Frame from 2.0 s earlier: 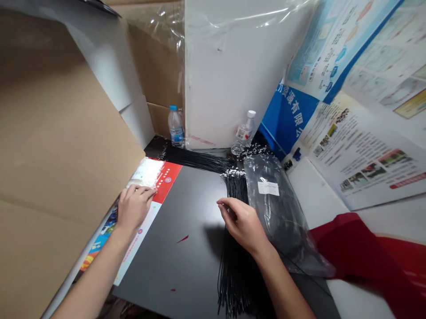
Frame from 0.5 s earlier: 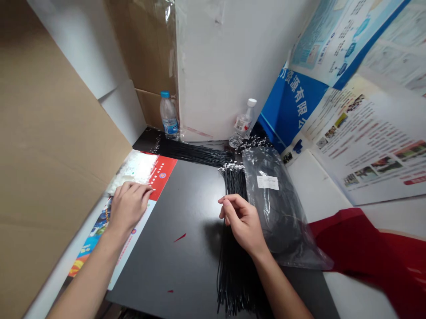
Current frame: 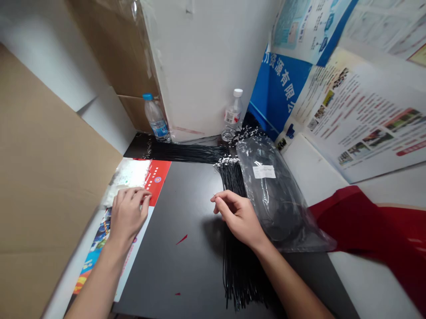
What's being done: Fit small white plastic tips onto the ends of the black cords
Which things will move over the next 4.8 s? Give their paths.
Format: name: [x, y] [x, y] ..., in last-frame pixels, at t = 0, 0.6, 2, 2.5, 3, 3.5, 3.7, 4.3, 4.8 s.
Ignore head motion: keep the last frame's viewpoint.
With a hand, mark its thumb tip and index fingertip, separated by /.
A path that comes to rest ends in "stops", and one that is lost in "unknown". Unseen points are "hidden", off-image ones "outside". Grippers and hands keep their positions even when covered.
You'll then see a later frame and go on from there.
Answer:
thin black cord: hidden [224, 210] hidden [205, 218] [200, 222] [227, 198] [228, 200] [228, 204] [228, 207]
small white plastic tip: hidden [181, 208] [191, 209] [178, 220] stops
left hand: [149, 195]/[151, 195] [181, 209]/[181, 206] [190, 210]/[190, 210] [180, 220]/[179, 217] [183, 224]/[186, 222] stops
right hand: [215, 199]/[211, 203] [209, 204]/[205, 209] [219, 185]/[211, 183] [189, 220]/[187, 216] [188, 224]/[183, 221] [186, 217]/[185, 224] [188, 211]/[187, 218] [183, 222]/[189, 234] [183, 223]/[185, 226]

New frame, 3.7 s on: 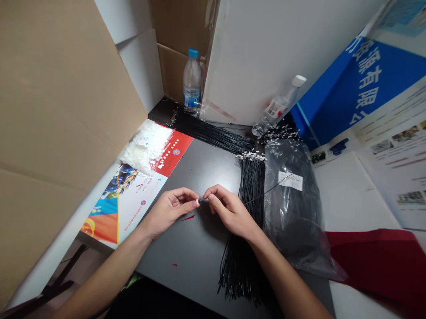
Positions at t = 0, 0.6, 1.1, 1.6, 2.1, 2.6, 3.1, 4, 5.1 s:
thin black cord: [256, 198] [255, 203] [254, 205] [254, 208] [253, 208] [254, 208] [253, 208] [254, 207] [255, 212]
right hand: [208, 195]/[203, 201] [201, 204]/[202, 218] [201, 205]/[200, 209] [202, 208]/[202, 211] [204, 207]/[203, 212] [203, 208]/[202, 213] [203, 208]/[203, 213] [204, 209]/[200, 212] [204, 212]/[204, 217]

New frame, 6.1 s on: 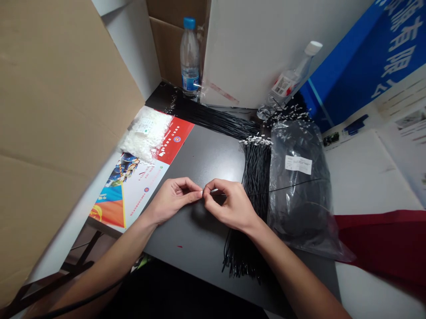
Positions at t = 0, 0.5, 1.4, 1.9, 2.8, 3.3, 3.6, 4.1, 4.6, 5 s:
thin black cord: [258, 193] [259, 193] [252, 197] [251, 199] [251, 199] [240, 215] hidden hidden hidden hidden
left hand: [205, 194]/[202, 194] [205, 192]/[202, 193] [265, 140]/[267, 141] [259, 145]/[266, 137] [260, 142]/[266, 136] [253, 190]/[250, 166] [243, 185]/[237, 163] [158, 155]/[159, 151] [161, 152]/[162, 153] [161, 151]/[164, 151]
right hand: [207, 195]/[204, 200] [206, 194]/[204, 197] [259, 194]/[254, 192] [261, 196]/[257, 198] [264, 195]/[257, 196] [267, 192]/[260, 193] [267, 191]/[262, 191] [215, 161]/[214, 159] [185, 114]/[183, 113] [182, 109]/[182, 113]

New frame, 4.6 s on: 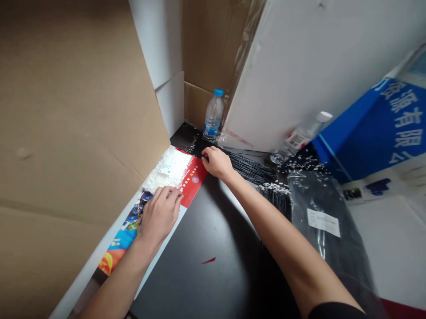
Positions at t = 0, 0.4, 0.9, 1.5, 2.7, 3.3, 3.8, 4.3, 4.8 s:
thin black cord: hidden hidden [229, 155] hidden outside outside outside outside [282, 288]
small white plastic tip: hidden hidden [182, 193] [181, 198] [225, 239] [227, 248] [227, 245] [223, 247] [224, 249]
left hand: [180, 196]/[180, 197] [180, 196]/[182, 194] [179, 196]/[182, 193] [184, 200]/[175, 195] [227, 245]/[219, 235] [230, 250]/[223, 243] [230, 249]/[224, 236] [228, 253]/[223, 238] [229, 256]/[226, 243]
right hand: [204, 158]/[202, 155] [202, 152]/[200, 154] [198, 136]/[196, 137] [331, 192]/[299, 217] [233, 254]/[226, 253] [231, 251]/[224, 251] [233, 248]/[228, 249] [233, 253]/[228, 257] [245, 263]/[241, 260]

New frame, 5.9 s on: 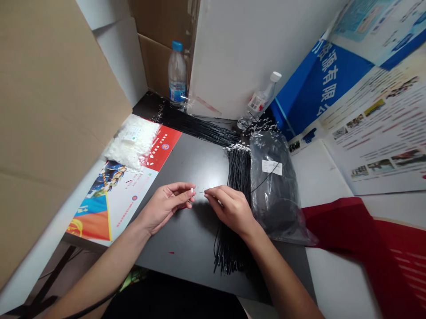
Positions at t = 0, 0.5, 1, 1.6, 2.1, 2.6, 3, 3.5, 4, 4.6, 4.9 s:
small white plastic tip: [192, 190] [195, 193] [198, 198] [199, 200] [198, 201] [200, 202] [202, 204] [202, 204] [200, 203] [201, 203] [201, 195]
left hand: [195, 192]/[195, 188] [198, 196]/[198, 191] [200, 201]/[200, 195] [201, 204]/[202, 198] [201, 203]/[203, 198] [202, 205]/[205, 201] [204, 206]/[206, 202] [205, 206]/[204, 206] [203, 204]/[204, 200] [205, 204]/[203, 202] [203, 195]/[200, 194]
right hand: [208, 195]/[204, 195] [202, 195]/[199, 198] [202, 199]/[200, 204] [201, 205]/[200, 208] [202, 207]/[200, 210] [204, 206]/[202, 210] [206, 208]/[206, 211] [204, 206]/[204, 211] [205, 205]/[204, 208] [202, 204]/[201, 209] [220, 203]/[217, 205]

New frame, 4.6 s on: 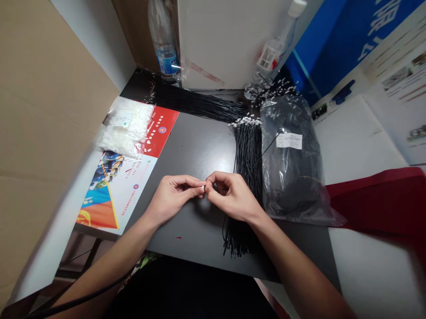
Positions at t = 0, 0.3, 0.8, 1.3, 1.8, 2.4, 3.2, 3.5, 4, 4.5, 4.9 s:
thin black cord: [262, 159] [272, 166] [246, 184] [243, 181] hidden hidden hidden hidden hidden hidden hidden
small white plastic tip: [203, 188] [202, 180] [249, 118] hidden hidden hidden hidden hidden hidden hidden hidden
thin black cord: hidden hidden hidden hidden hidden hidden hidden hidden hidden [195, 96] [194, 67]
small white plastic tip: hidden hidden hidden hidden hidden hidden hidden hidden hidden [156, 141] [143, 139]
left hand: [208, 189]/[206, 186] [204, 179]/[202, 178] [245, 120]/[247, 122] [244, 130]/[247, 119] [260, 123]/[259, 108] [259, 121]/[263, 111] [143, 153]/[150, 150] [148, 149]/[153, 151] [156, 148]/[164, 150] [155, 140]/[155, 141] [142, 135]/[145, 138]
right hand: [205, 189]/[205, 194] [225, 186]/[222, 189] [257, 195]/[255, 191] [270, 182]/[265, 185] [247, 188]/[250, 188] [238, 190]/[241, 195] [233, 189]/[232, 196] [215, 180]/[219, 187] [158, 97]/[157, 97] [154, 83]/[152, 87] [136, 6]/[130, 11]

